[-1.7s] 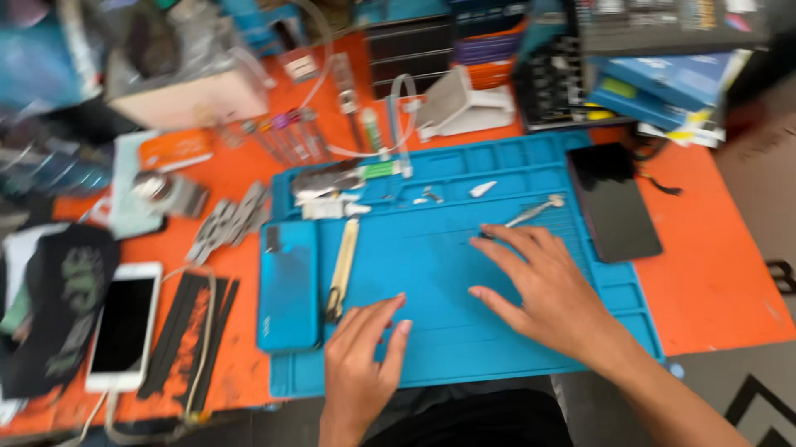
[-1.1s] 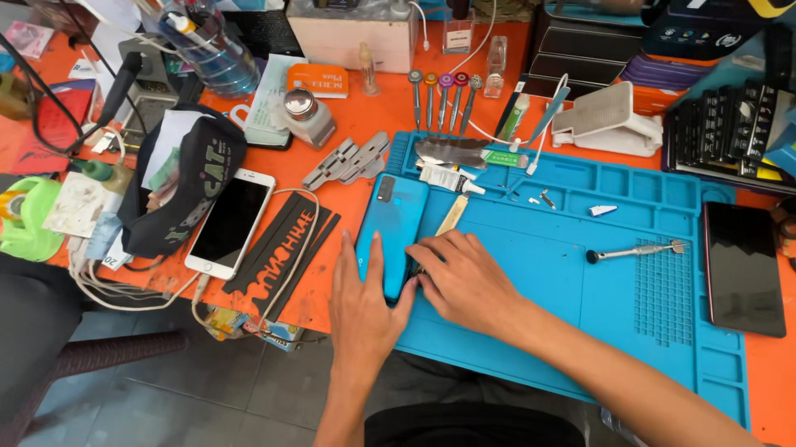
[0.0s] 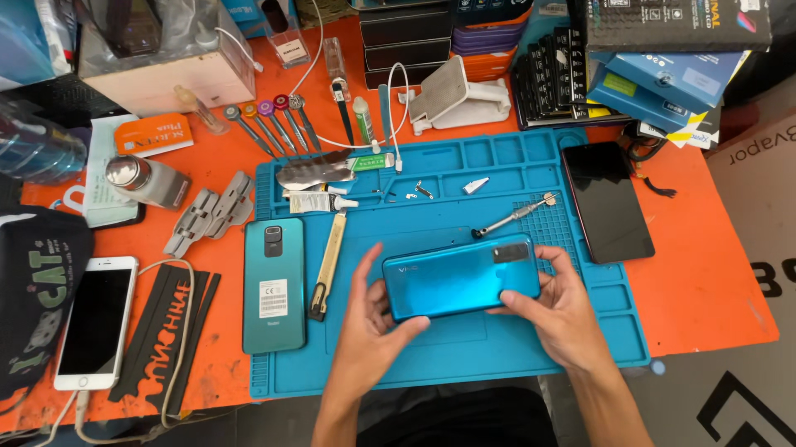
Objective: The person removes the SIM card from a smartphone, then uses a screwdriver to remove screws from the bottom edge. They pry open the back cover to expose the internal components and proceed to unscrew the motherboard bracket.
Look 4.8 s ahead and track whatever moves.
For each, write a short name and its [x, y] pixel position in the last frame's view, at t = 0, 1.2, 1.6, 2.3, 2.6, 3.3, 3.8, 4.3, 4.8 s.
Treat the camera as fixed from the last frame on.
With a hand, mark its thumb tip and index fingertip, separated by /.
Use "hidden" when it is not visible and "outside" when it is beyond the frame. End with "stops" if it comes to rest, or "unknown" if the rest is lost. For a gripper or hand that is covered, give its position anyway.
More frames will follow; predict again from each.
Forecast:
blue Vivo smartphone: [460, 277] [413, 267] [433, 275] [475, 301] [451, 310] [475, 316] [473, 312] [472, 319] [467, 326]
white-handled SIM ejector pin: [376, 147] [376, 147] [376, 147] [376, 147] [376, 147] [375, 149] [387, 163] [408, 296] [407, 291]
left hand: [426, 316]/[380, 244] [389, 288]/[377, 249] [476, 362]/[416, 258] [445, 338]/[460, 296] [390, 292]/[397, 308] [375, 161]/[366, 140] [383, 163]/[370, 156] [410, 297]/[415, 290] [411, 294]/[413, 282]
right hand: [506, 295]/[525, 257] [466, 314]/[459, 274] [454, 329]/[457, 275] [493, 320]/[478, 259] [526, 288]/[516, 280] [477, 326]/[473, 265] [479, 314]/[472, 262] [478, 312]/[473, 272] [472, 320]/[467, 277]

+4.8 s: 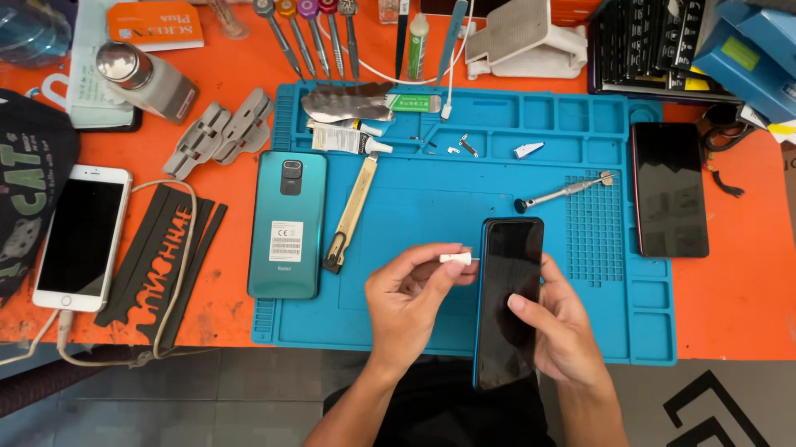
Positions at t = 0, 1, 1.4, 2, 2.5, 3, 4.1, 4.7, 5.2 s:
blue Vivo smartphone: [509, 303] [510, 310] [511, 316] [519, 306] [511, 286] [508, 287] [501, 292] stops
white-handled SIM ejector pin: [456, 258] [463, 247] [465, 250] [433, 246] [418, 237] hidden hidden hidden hidden
left hand: [459, 263]/[462, 249] [460, 254]/[462, 239] [465, 254]/[467, 244] [435, 252]/[437, 241] [405, 244]/[413, 229] [431, 244]/[442, 227] [454, 244]/[469, 226] stops
right hand: [512, 296]/[508, 248] [510, 303]/[545, 218] [510, 304]/[541, 222] [519, 297]/[562, 220] [540, 285]/[579, 228] [533, 280]/[565, 219] [514, 289]/[549, 219] [531, 289]/[547, 223] [528, 300]/[545, 232]

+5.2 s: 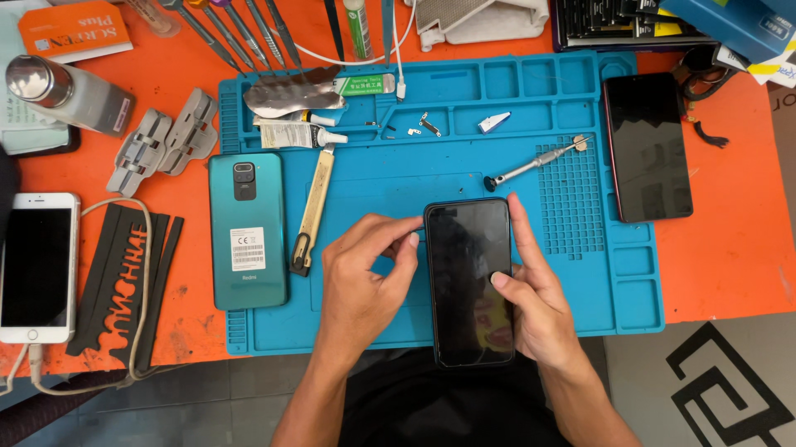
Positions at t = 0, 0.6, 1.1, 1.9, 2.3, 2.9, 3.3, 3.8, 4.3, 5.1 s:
blue Vivo smartphone: [470, 282] [470, 282] [467, 283] [470, 289] [475, 285] [478, 282] [478, 283] [486, 276] [478, 270] [415, 259]
SIM card tray: hidden [419, 236] [415, 240] [407, 244] [400, 233] [390, 108] [429, 89] stops
left hand: [411, 235]/[424, 220] [411, 243]/[420, 222] [413, 245]/[420, 235] [396, 251]/[385, 255] [385, 249]/[377, 240] [380, 118]/[373, 99] [416, 94]/[416, 81] [434, 200]/[413, 229] [423, 285]/[425, 256] [404, 254]/[334, 191]
right hand: [500, 284]/[514, 210] [500, 271]/[513, 198] [497, 283]/[512, 213] [491, 274]/[506, 201] [501, 276]/[520, 203] [504, 275]/[528, 200] [505, 275]/[526, 202] [508, 272]/[541, 197] [532, 261]/[544, 219] [492, 299]/[479, 278]

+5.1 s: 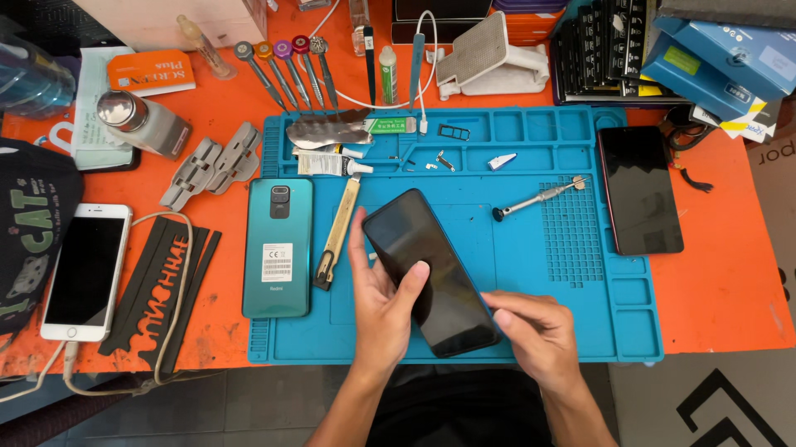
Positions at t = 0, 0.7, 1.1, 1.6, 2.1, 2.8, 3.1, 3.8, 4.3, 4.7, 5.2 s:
blue Vivo smartphone: [430, 273] [424, 278] [424, 275] [431, 290] [445, 313] [447, 329] [450, 332] [435, 338] [436, 330] [433, 299] [428, 311]
left hand: [423, 264]/[362, 210] [416, 266]/[358, 216] [419, 265]/[360, 212] [428, 277]/[376, 219] [448, 298]/[410, 226] [454, 313]/[436, 232] [456, 318]/[440, 234] [440, 330]/[437, 242] [437, 324]/[432, 235] [436, 288]/[427, 245] [444, 297]/[447, 264]
right hand: [500, 315]/[487, 295] [492, 315]/[480, 299] [484, 314]/[477, 302] [479, 303]/[476, 318] [494, 279]/[488, 255] [514, 268]/[499, 255] [516, 268]/[500, 258] [507, 277]/[524, 266] [516, 277]/[532, 266] [509, 285]/[516, 257] [505, 296]/[490, 257]

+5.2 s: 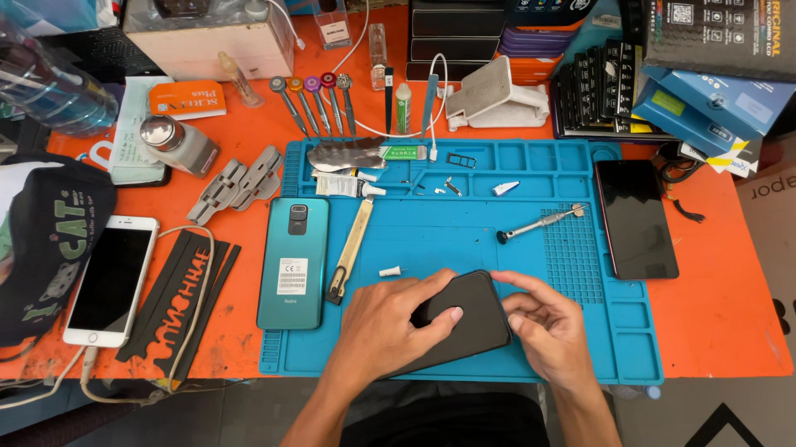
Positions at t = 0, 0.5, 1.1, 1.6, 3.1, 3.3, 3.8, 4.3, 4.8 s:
blue Vivo smartphone: [438, 325] [438, 317] [445, 308] [442, 310] [463, 314] [487, 329] [509, 319] [541, 335] [567, 341]
left hand: [454, 311]/[456, 281] [453, 303]/[455, 270] [452, 289]/[457, 258] [451, 289]/[453, 256] [461, 305]/[453, 282] [470, 323]/[459, 294] [484, 322]/[472, 290] [474, 253]/[481, 239] [525, 224]/[518, 220]
right hand: [510, 313]/[496, 276] [509, 305]/[496, 270] [523, 301]/[503, 268] [516, 305]/[526, 289] [514, 364]/[501, 294] [518, 358]/[513, 300] [521, 333]/[505, 280] [569, 290]/[553, 292] [568, 264]/[518, 273]

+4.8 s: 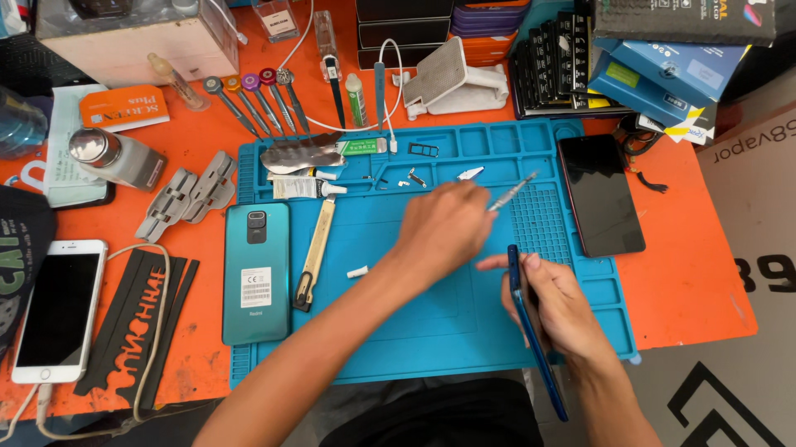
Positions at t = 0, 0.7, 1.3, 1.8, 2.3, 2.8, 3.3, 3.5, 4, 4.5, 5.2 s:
blue Vivo smartphone: [535, 329] [460, 228] [433, 255] [444, 266] [452, 276] [460, 269] stops
silver screwdriver with black cap: [502, 200] [284, 159] [317, 127] [331, 155] [357, 158] [343, 165] [351, 168] [351, 165] [350, 170] [347, 166] [351, 171]
left hand: [487, 213]/[480, 209] [251, 141]/[267, 148] [338, 121]/[280, 54] [349, 161]/[299, 104] [376, 158]/[350, 98] [366, 188]/[340, 153] [381, 182]/[338, 157] [369, 185]/[346, 151] [377, 186]/[350, 153] [358, 184]/[347, 146] [369, 181]/[345, 154]
right hand: [531, 252]/[484, 264] [460, 233]/[458, 213] [433, 263]/[425, 236] [445, 266]/[439, 244] [443, 267]/[436, 246] [448, 253]/[439, 239] [451, 250]/[442, 236] [446, 247]/[436, 234] stops

